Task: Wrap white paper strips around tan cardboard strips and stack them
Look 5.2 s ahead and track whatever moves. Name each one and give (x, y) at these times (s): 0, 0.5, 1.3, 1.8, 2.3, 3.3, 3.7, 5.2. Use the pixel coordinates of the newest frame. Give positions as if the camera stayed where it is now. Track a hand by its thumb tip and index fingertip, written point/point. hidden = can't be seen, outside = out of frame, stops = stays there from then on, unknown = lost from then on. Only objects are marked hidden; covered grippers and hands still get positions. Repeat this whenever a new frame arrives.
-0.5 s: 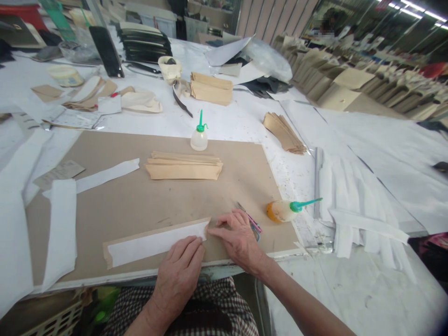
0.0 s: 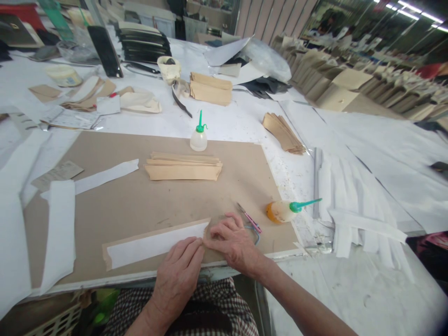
left hand: (199, 256)/(205, 249) (192, 240)/(201, 231) (194, 241)/(203, 228) (193, 240)/(203, 227) (193, 240)/(203, 227) (194, 240)/(202, 233) (193, 239)/(201, 233) (96, 256)/(102, 233)
right hand: (216, 240)/(202, 245) (218, 232)/(208, 230) (217, 232)/(205, 227) (220, 226)/(206, 221) (219, 223)/(206, 220) (220, 228)/(206, 225) (212, 234)/(204, 228) (136, 261)/(121, 262)

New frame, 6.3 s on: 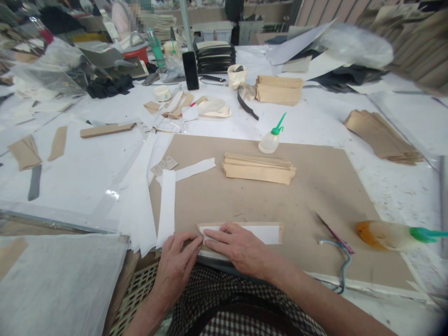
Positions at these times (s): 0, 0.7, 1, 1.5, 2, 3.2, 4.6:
left hand: (193, 249)/(202, 238) (194, 251)/(204, 242) (194, 254)/(206, 246) (195, 237)/(204, 227) (202, 228)/(202, 232) (195, 237)/(197, 236) (197, 231)/(199, 228)
right hand: (223, 250)/(205, 245) (225, 253)/(206, 243) (225, 253)/(206, 243) (221, 255)/(206, 244) (219, 255)/(206, 243) (220, 252)/(206, 242) (217, 249)/(205, 234)

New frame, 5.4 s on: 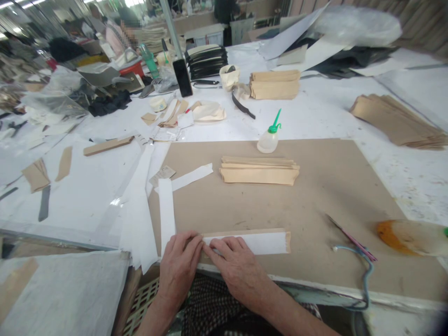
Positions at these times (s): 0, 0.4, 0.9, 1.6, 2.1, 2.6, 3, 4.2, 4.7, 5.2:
left hand: (199, 244)/(202, 238) (198, 244)/(200, 236) (199, 245)/(202, 238) (198, 250)/(203, 244) (196, 249)/(199, 243) (198, 248)/(202, 242) (197, 252)/(203, 246) (208, 236)/(202, 239) (201, 241)/(202, 234) unknown

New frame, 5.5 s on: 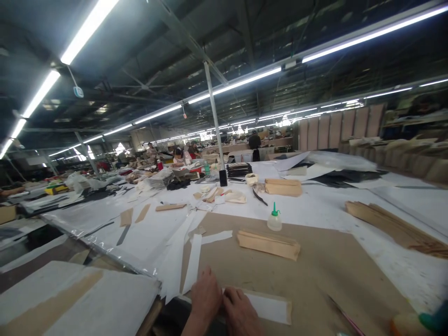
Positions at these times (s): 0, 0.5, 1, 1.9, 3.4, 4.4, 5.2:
tan strip lined with white paper: (254, 305) (251, 306) (247, 299) (252, 305) (252, 304) stops
left hand: (212, 285)/(215, 281) (207, 281)/(211, 286) (215, 278)/(215, 286) (218, 270)/(217, 275) (209, 268)/(210, 270) (214, 284)/(218, 280) (214, 283)/(219, 279)
right hand: (230, 309)/(218, 299) (232, 310)/(219, 298) (228, 293)/(224, 277) (229, 304)/(222, 295) (226, 302)/(220, 288) (226, 301)/(219, 282) (225, 298)/(220, 284)

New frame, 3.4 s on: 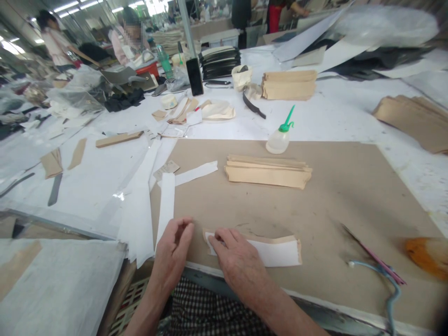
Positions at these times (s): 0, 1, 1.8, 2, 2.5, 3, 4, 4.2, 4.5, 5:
left hand: (189, 225)/(191, 221) (200, 237)/(205, 231) (199, 237)/(206, 230) (196, 244)/(202, 240) (194, 252)/(207, 244) (194, 250)/(207, 242) (194, 251)/(206, 243) (199, 242)/(204, 236) (203, 234)/(205, 232) (203, 237)/(207, 232)

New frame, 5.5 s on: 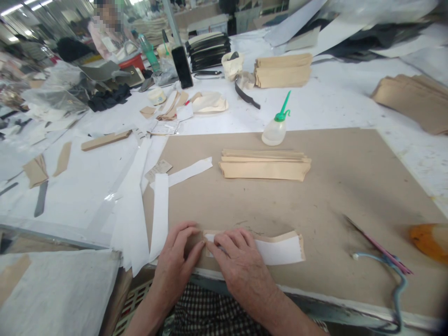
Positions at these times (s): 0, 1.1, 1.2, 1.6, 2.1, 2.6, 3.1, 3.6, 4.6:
tan strip lined with white paper: (253, 248) (253, 249) (253, 249) (253, 249) (254, 249) (252, 250) (234, 258) (210, 269) (237, 248)
left hand: (199, 241)/(200, 233) (198, 251)/(206, 242) (198, 253)/(206, 242) (198, 245)/(203, 236) (200, 251)/(208, 241) (201, 236)/(204, 234) (210, 236)/(211, 229) (195, 259)/(189, 228) (195, 238)/(192, 238)

